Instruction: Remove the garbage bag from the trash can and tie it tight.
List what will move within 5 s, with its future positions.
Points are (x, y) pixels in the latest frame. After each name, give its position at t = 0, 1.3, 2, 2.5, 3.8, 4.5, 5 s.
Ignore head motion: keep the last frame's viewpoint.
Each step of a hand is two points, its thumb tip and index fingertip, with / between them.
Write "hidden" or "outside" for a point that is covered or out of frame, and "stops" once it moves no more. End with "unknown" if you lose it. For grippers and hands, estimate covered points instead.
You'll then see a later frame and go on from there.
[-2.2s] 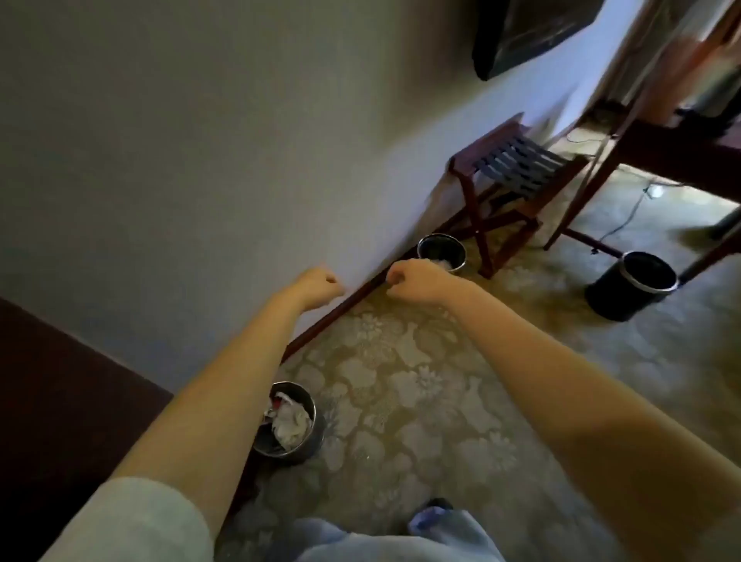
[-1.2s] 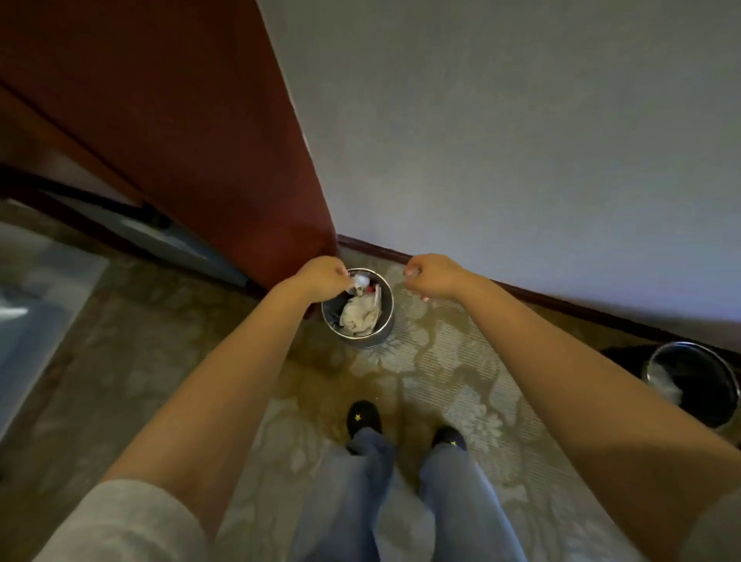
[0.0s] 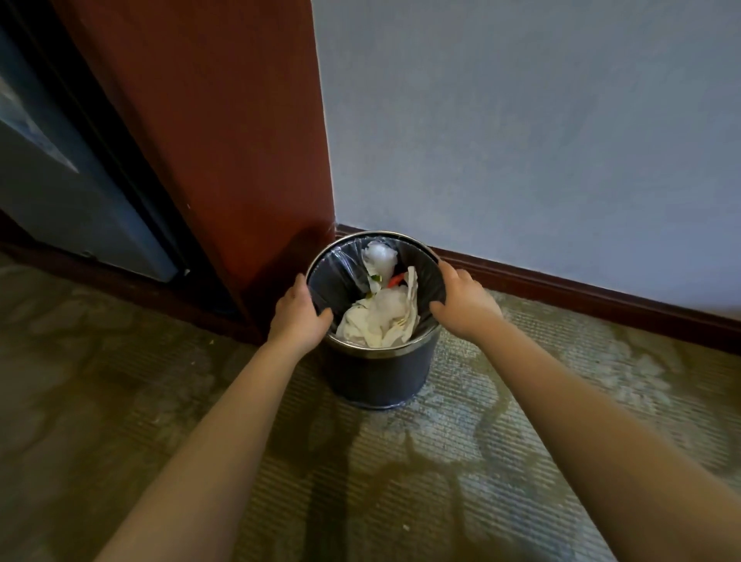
black trash can shell with metal rim: (376, 324) (379, 285) (452, 148) (631, 188) (661, 333) (641, 327) (641, 327)
clear garbage bag with paper waste: (376, 295) (376, 295) (376, 295) (376, 295) (376, 295) (378, 304) (376, 322)
left hand: (330, 307)/(304, 275) (317, 244)/(293, 197) (370, 77)/outside (584, 114)/(562, 41) (597, 287)/(585, 274) (344, 308)/(345, 307) (365, 348)/(355, 352)
right hand: (431, 302)/(437, 260) (457, 233)/(461, 210) (618, 71)/(615, 25) outside (641, 324)/(642, 329) (380, 362)/(380, 332) (399, 315)/(417, 317)

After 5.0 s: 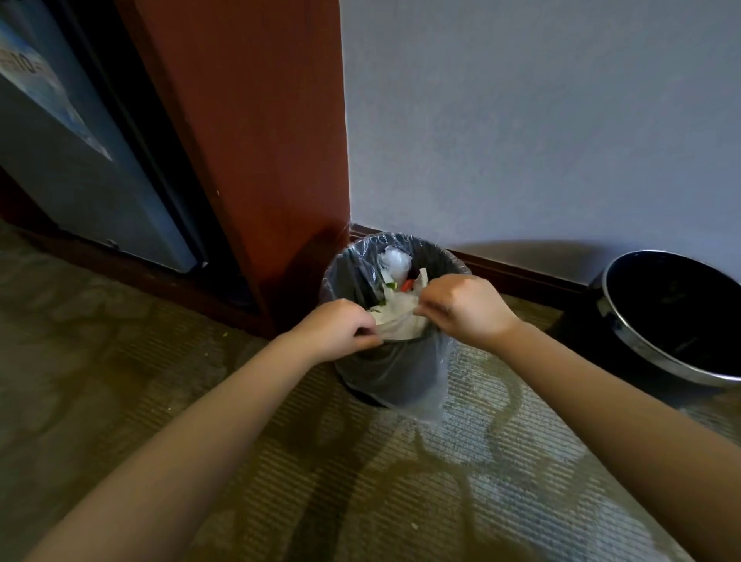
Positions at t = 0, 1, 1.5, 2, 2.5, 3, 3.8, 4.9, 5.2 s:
clear garbage bag with paper waste: (391, 313) (393, 304) (389, 293) (392, 282) (401, 288) (392, 291) (395, 296) (400, 285) (411, 282)
left hand: (380, 339)/(369, 342) (397, 374)/(388, 343) (390, 273)/(389, 288) (355, 227)/(346, 247) (344, 225)/(321, 218) (360, 256)/(354, 263) (347, 224)/(362, 221) (403, 221)/(380, 221) (426, 215)/(408, 164)
right hand: (415, 307)/(432, 310) (416, 313)/(423, 319) (410, 308)/(422, 291) (426, 278)/(456, 281) (442, 220)/(456, 222) (413, 253)/(418, 258) (434, 281)/(431, 249) (438, 225)/(453, 214) (439, 225)/(448, 212)

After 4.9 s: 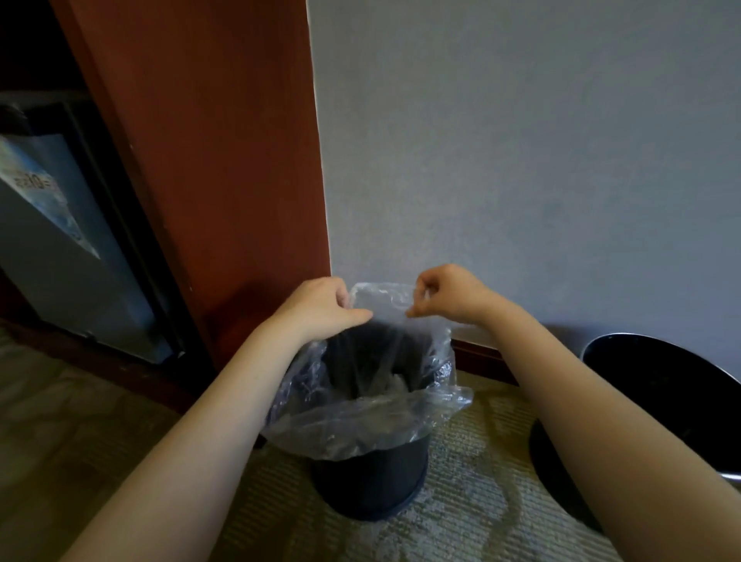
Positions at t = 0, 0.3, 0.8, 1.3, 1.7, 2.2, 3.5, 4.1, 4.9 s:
clear garbage bag with paper waste: (368, 377) (377, 373) (377, 378) (351, 359) (359, 359) (361, 358) (369, 372) (369, 363) (387, 362)
left hand: (370, 311)/(347, 312) (392, 305)/(374, 258) (372, 293)/(359, 277) (437, 380)/(420, 385) (401, 308)/(393, 320) (385, 315)/(347, 284) (362, 301)/(367, 284) (348, 281)/(354, 274) (384, 313)/(380, 327)
right hand: (406, 313)/(420, 304) (405, 314)/(411, 303) (437, 350)/(443, 347) (436, 353)/(437, 334) (408, 301)/(410, 271) (406, 308)/(414, 312) (361, 341)/(367, 333) (360, 327)/(364, 302) (370, 311)/(372, 268)

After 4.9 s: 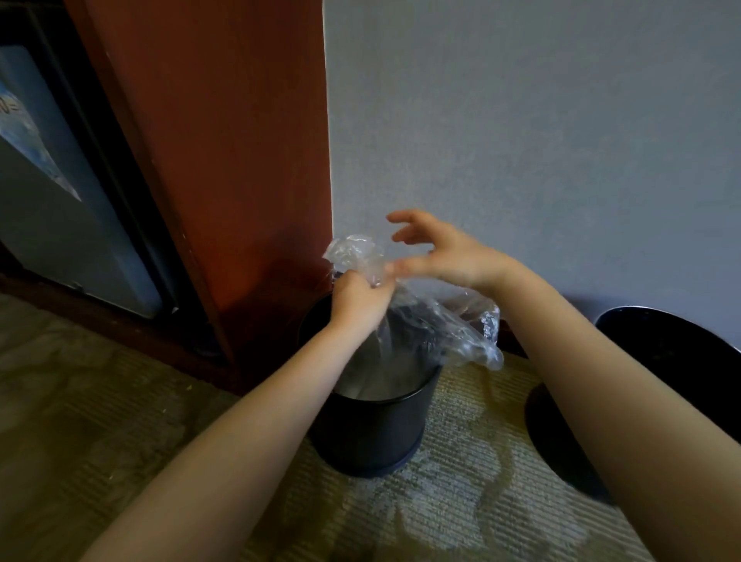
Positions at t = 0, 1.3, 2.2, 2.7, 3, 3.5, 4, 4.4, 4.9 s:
clear garbage bag with paper waste: (394, 324) (377, 342) (388, 344) (392, 349) (390, 345) (379, 340) (372, 339) stops
left hand: (393, 274)/(388, 288) (346, 290)/(346, 292) (368, 287)/(385, 281) (430, 311)/(422, 290) (425, 300)/(423, 304) (400, 302)/(399, 291) (387, 285)/(386, 278) (376, 267)/(383, 267) (384, 287)/(379, 265)
right hand: (381, 269)/(383, 223) (368, 279)/(375, 274) (419, 284)/(417, 302) (413, 275)/(406, 280) (422, 257)/(392, 250) (410, 298)/(411, 305) (403, 286)/(384, 290) (397, 295)/(403, 304) (404, 291)/(397, 272)

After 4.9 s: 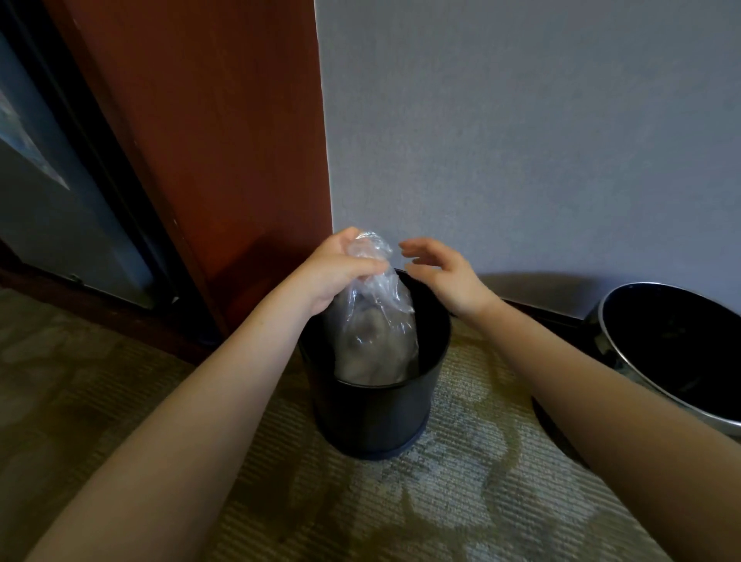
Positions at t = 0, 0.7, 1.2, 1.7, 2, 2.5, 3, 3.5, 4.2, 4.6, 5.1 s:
clear garbage bag with paper waste: (373, 319) (373, 324) (373, 320) (374, 322) (372, 320) (369, 341) (377, 360) (371, 325) (244, 278) (181, 394) (212, 434)
left hand: (385, 269)/(379, 247) (363, 268)/(374, 244) (391, 258)/(390, 247) (389, 264)/(394, 250) (356, 258)/(354, 258) (319, 299)/(317, 304) (379, 361)/(367, 338) (355, 274)/(351, 277) (172, 136)/(176, 151) (136, 315)/(122, 322) (172, 369)/(170, 348)
right hand: (406, 273)/(399, 254) (392, 284)/(397, 287) (421, 251)/(410, 240) (416, 257)/(411, 259) (433, 244)/(425, 240) (439, 287)/(433, 288) (390, 359)/(385, 324) (392, 264)/(408, 267) (253, 132)/(278, 157) (174, 299)/(193, 305) (211, 357)/(222, 351)

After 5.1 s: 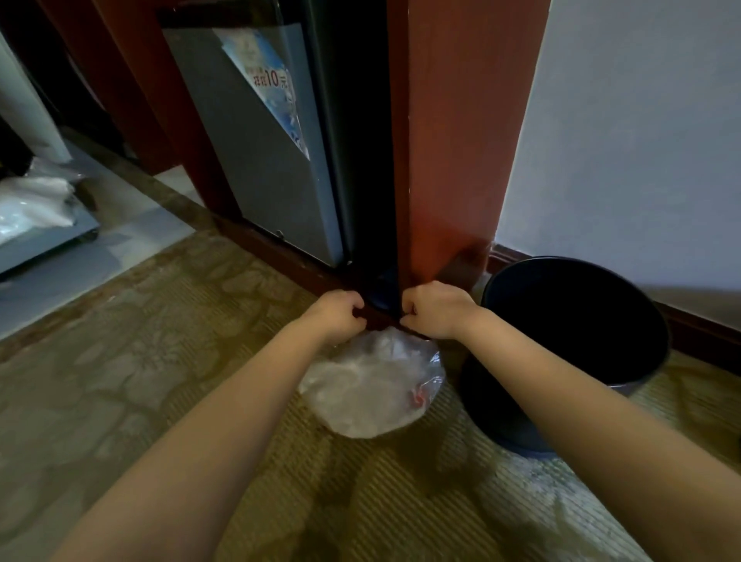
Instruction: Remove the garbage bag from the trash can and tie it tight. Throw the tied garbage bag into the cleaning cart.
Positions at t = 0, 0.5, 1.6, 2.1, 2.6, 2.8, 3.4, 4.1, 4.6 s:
left hand: (365, 319)/(361, 301) (490, 233)/(494, 236) unknown
right hand: (402, 316)/(407, 313) (526, 221)/(523, 223) unknown

